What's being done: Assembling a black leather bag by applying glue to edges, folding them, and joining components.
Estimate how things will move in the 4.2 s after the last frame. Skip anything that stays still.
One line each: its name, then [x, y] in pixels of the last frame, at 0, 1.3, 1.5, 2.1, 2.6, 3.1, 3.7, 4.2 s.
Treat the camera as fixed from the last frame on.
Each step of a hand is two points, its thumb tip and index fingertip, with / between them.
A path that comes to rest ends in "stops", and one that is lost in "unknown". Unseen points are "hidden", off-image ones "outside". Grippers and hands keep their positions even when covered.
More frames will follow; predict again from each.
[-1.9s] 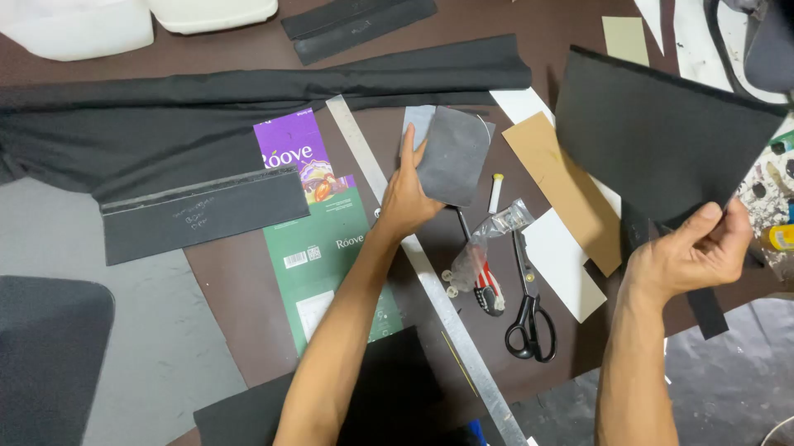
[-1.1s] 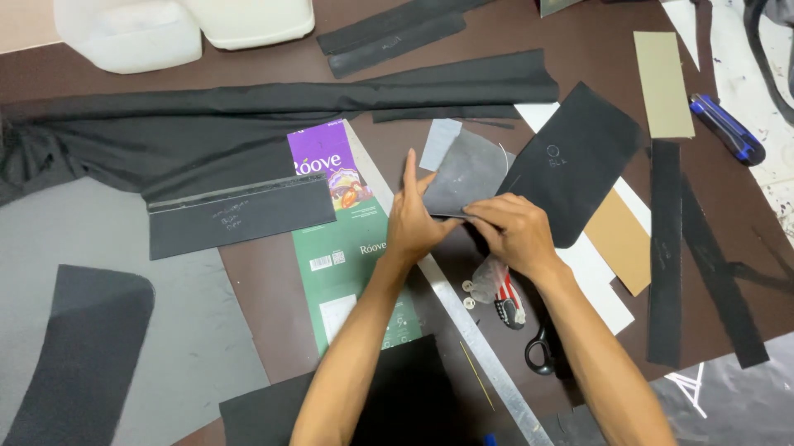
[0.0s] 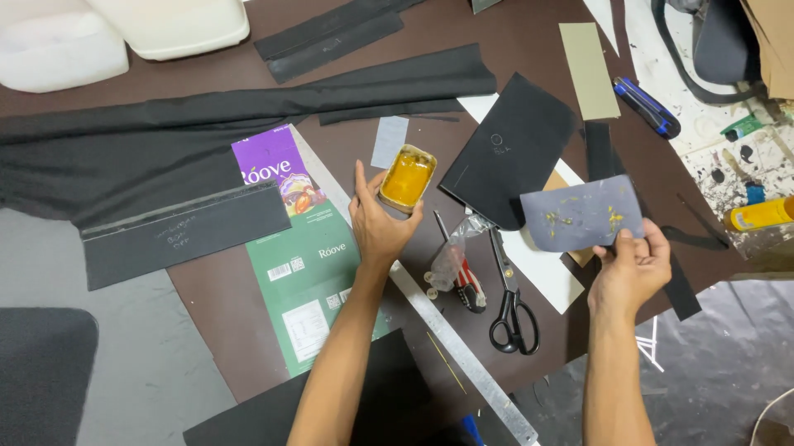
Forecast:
gray glue-stained cover sheet: [581, 214] [562, 220] stops
white glue applicator stick: hidden [489, 199] [445, 175] [409, 172] [437, 186] [450, 223] [418, 339] [358, 337]
long black leather rectangle: [366, 390] [366, 390] [332, 402] outside [268, 365] [254, 402] [275, 335] [309, 367]
left hand: [419, 204]/[358, 163] [268, 417]/[238, 394] [294, 417]/[263, 388] outside [322, 413]/[321, 407] [237, 373]/[225, 387] [343, 392]/[338, 373] [336, 391]/[303, 357]
right hand: [626, 232]/[643, 223] [486, 197]/[490, 198] [442, 173]/[444, 173] [403, 181]/[410, 174] [434, 182]/[440, 188] [446, 214]/[452, 225] [422, 330]/[415, 336] [358, 333]/[357, 329]

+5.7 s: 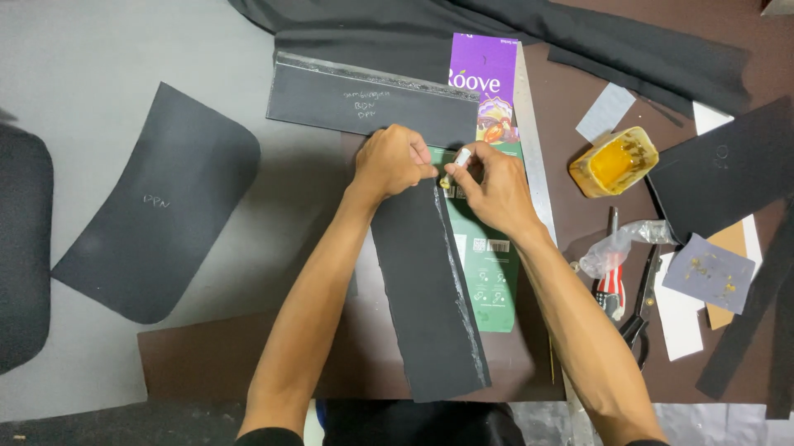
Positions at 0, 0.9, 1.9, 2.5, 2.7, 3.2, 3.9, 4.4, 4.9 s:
white glue applicator stick: [458, 164] [455, 201] [627, 149] [630, 199] [556, 237] [460, 214] [478, 311] [525, 238] [460, 217]
right hand: [453, 168]/[459, 169] [450, 207]/[459, 202] [613, 153]/[628, 154] [621, 199]/[630, 203] [552, 233]/[553, 227] [454, 218]/[460, 220] [471, 312]/[479, 306] [518, 237]/[519, 235] [454, 220]/[461, 215]

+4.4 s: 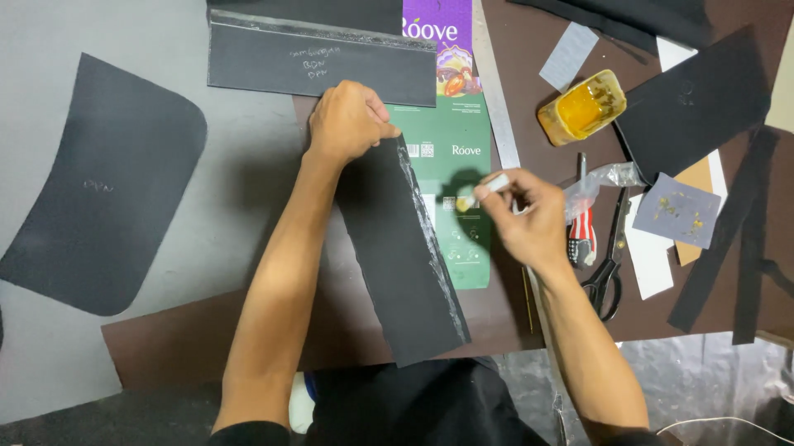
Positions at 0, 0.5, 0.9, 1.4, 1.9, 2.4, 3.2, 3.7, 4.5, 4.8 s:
white glue applicator stick: [485, 191] [420, 175] [446, 256] [599, 97] [614, 120] [524, 155] [479, 227] [425, 239] [465, 136] [447, 142]
long black leather rectangle: [396, 245] [398, 248] [398, 246] [405, 246] [404, 244] [404, 241] [386, 152] [392, 139] stops
black leather rectangle with three lines of writing: [321, 58] [321, 58] [321, 58] [321, 58] [321, 58] [321, 58] [311, 46] stops
left hand: [394, 133]/[383, 126] [389, 136]/[381, 125] [389, 134]/[379, 125] [392, 126]/[382, 132] [384, 124]/[383, 131] [397, 126]/[385, 120] [363, 24]/[368, 26] [391, 9]/outside [412, 162]/[416, 118] [417, 182]/[414, 126]
right hand: [478, 190]/[479, 188] [414, 179]/[421, 174] [445, 268]/[450, 262] [592, 94]/[599, 97] [610, 113]/[617, 123] [520, 149]/[524, 147] [478, 224]/[477, 224] [421, 240]/[421, 238] [458, 137]/[464, 133] [447, 144]/[452, 141]

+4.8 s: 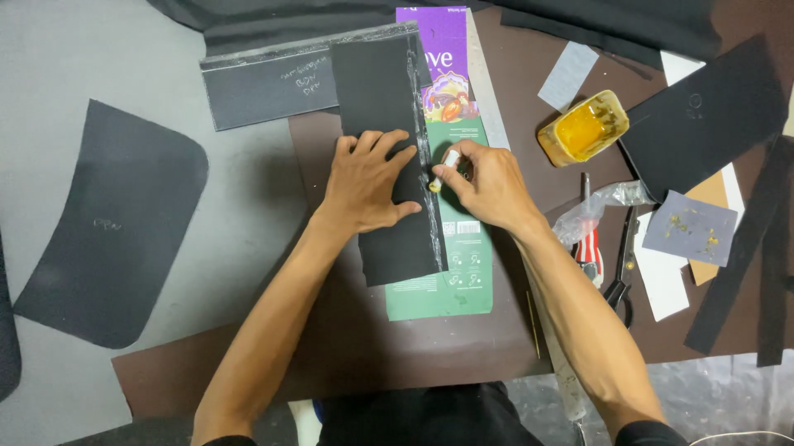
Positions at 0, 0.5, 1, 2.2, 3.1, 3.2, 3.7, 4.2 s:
white glue applicator stick: [444, 170] [449, 191] [445, 195] [589, 109] [556, 190] [506, 215] [450, 232] [484, 293]
left hand: [416, 208]/[412, 152] [415, 214]/[413, 153] [421, 222]/[414, 152] [414, 224]/[413, 152] stops
right hand: [444, 171]/[449, 169] [443, 195]/[452, 193] [440, 199]/[449, 198] [574, 110]/[589, 109] [548, 190]/[554, 186] [496, 214]/[498, 208] [446, 236]/[450, 234] [479, 295]/[479, 293]

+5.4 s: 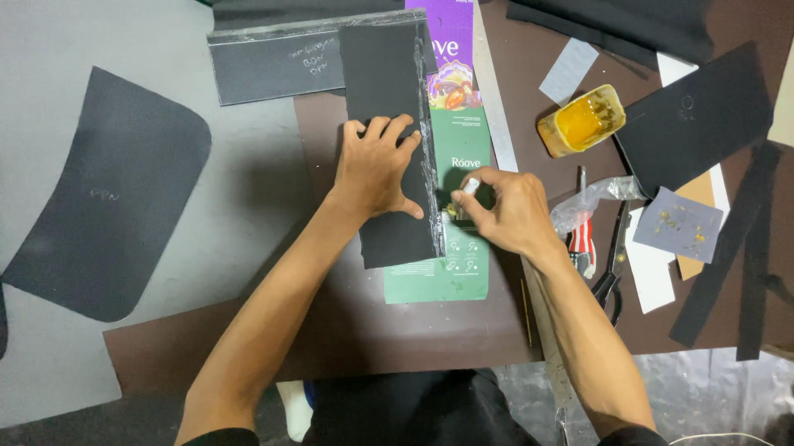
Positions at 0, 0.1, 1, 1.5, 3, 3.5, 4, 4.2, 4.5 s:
white glue applicator stick: [464, 196] [454, 191] [438, 149] [469, 152] [621, 133] [536, 126] [452, 108] [444, 134] [433, 136]
long black leather rectangle: [390, 144] [391, 143] [391, 146] [392, 145] [379, 149] [365, 197] [368, 208] stops
left hand: [417, 215]/[417, 138] [417, 214]/[418, 138] [416, 215]/[417, 138] [417, 217]/[416, 137] [392, 228]/[399, 137] [405, 156]/[416, 132] [410, 147]/[420, 121] stops
right hand: [459, 199]/[465, 194] [453, 191]/[453, 190] [432, 154]/[436, 148] [462, 149]/[466, 147] [617, 126]/[623, 134] [530, 128]/[537, 120] [441, 107]/[451, 102] [433, 136]/[441, 133] [423, 139]/[431, 135]

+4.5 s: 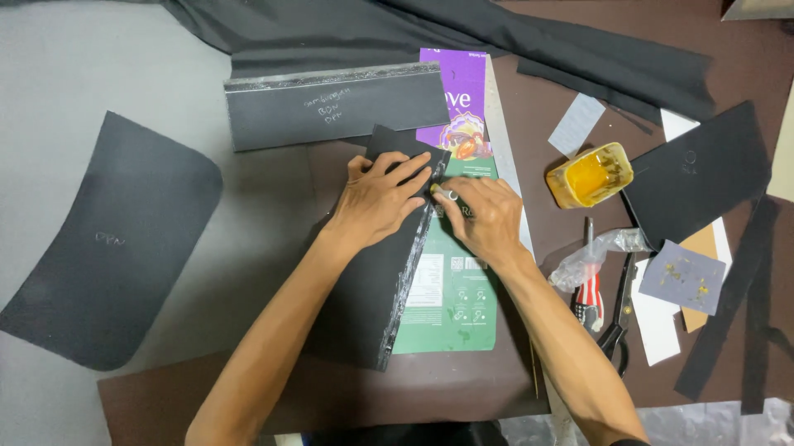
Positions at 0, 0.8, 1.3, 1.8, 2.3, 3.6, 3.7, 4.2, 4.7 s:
gray glue-stained cover sheet: [682, 276] [682, 276] [682, 276] [682, 276] [682, 276] [604, 184] [621, 173] [621, 182] [631, 188]
white glue applicator stick: [445, 192] [461, 156] [555, 117] [699, 268] [747, 307] [729, 169] [716, 163] [645, 172] [613, 182]
left hand: [422, 197]/[430, 173] [421, 197]/[430, 170] [420, 198]/[428, 170] [419, 183]/[430, 150] [314, 309]/[326, 336] [341, 398]/[360, 407] [341, 401]/[361, 409] [341, 392]/[360, 400] [376, 385]/[372, 371]
right hand: [435, 195]/[443, 190] [451, 159]/[459, 153] [549, 116]/[559, 112] [693, 282]/[710, 285] [739, 313]/[737, 305] [682, 189]/[717, 164] [653, 174]/[701, 155] [668, 185]/[665, 177] [661, 242]/[662, 230]

